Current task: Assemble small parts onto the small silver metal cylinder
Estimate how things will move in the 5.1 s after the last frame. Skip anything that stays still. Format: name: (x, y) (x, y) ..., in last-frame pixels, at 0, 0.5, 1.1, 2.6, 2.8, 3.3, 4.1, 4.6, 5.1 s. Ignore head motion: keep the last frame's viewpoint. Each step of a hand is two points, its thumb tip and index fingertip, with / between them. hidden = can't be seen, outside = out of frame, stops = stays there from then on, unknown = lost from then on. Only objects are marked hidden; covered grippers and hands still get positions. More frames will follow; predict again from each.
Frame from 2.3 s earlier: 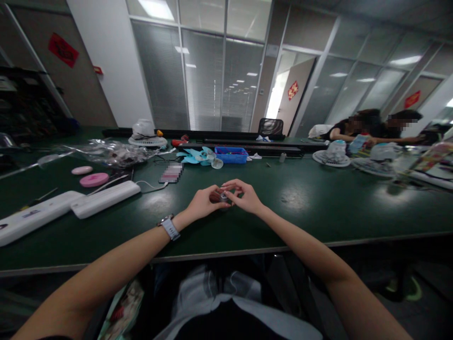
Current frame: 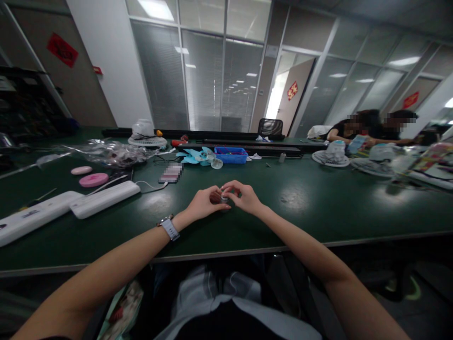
right hand: (226, 195)/(222, 189) (226, 195)/(222, 185) (224, 197)/(223, 190) (226, 194)/(224, 186) (229, 186)/(232, 178) (239, 203)/(234, 195) (225, 192)/(221, 190) stops

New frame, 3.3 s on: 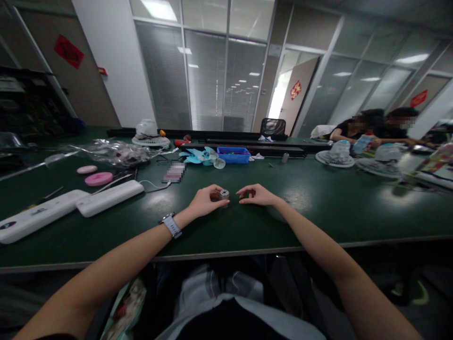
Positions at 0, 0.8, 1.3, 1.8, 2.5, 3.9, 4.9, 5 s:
right hand: (241, 203)/(237, 195) (228, 192)/(223, 190) (226, 192)/(224, 192) (226, 194)/(225, 192) (235, 195)/(233, 195) (227, 193)/(222, 190) (225, 194)/(227, 194) (226, 193)/(226, 193)

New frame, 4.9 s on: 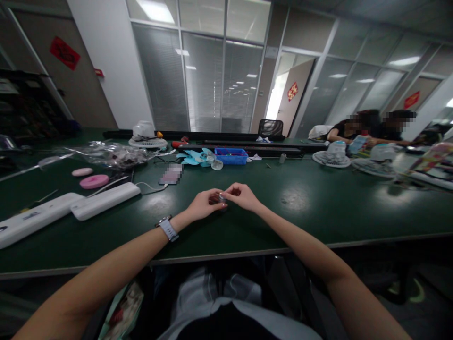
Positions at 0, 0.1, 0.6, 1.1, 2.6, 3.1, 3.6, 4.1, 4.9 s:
right hand: (222, 195)/(224, 195) (223, 195)/(224, 195) (225, 193)/(220, 193) (240, 203)/(235, 203) (222, 194)/(228, 196) (224, 192)/(221, 195) (236, 192)/(233, 193) (242, 207)/(237, 200) (225, 195)/(219, 192)

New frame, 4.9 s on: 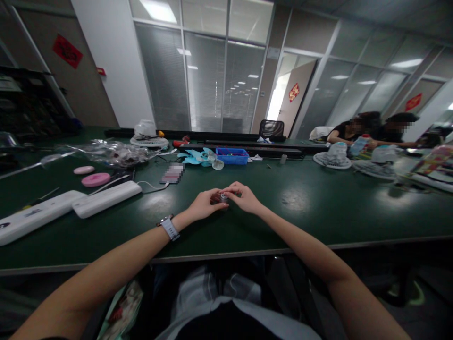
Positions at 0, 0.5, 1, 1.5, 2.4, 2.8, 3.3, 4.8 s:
right hand: (226, 194)/(220, 192) (224, 195)/(225, 194) (225, 195)/(222, 194) (225, 195)/(224, 194) (246, 206)/(240, 201) (241, 205)/(239, 202) (226, 193)/(222, 192) (225, 195)/(222, 194)

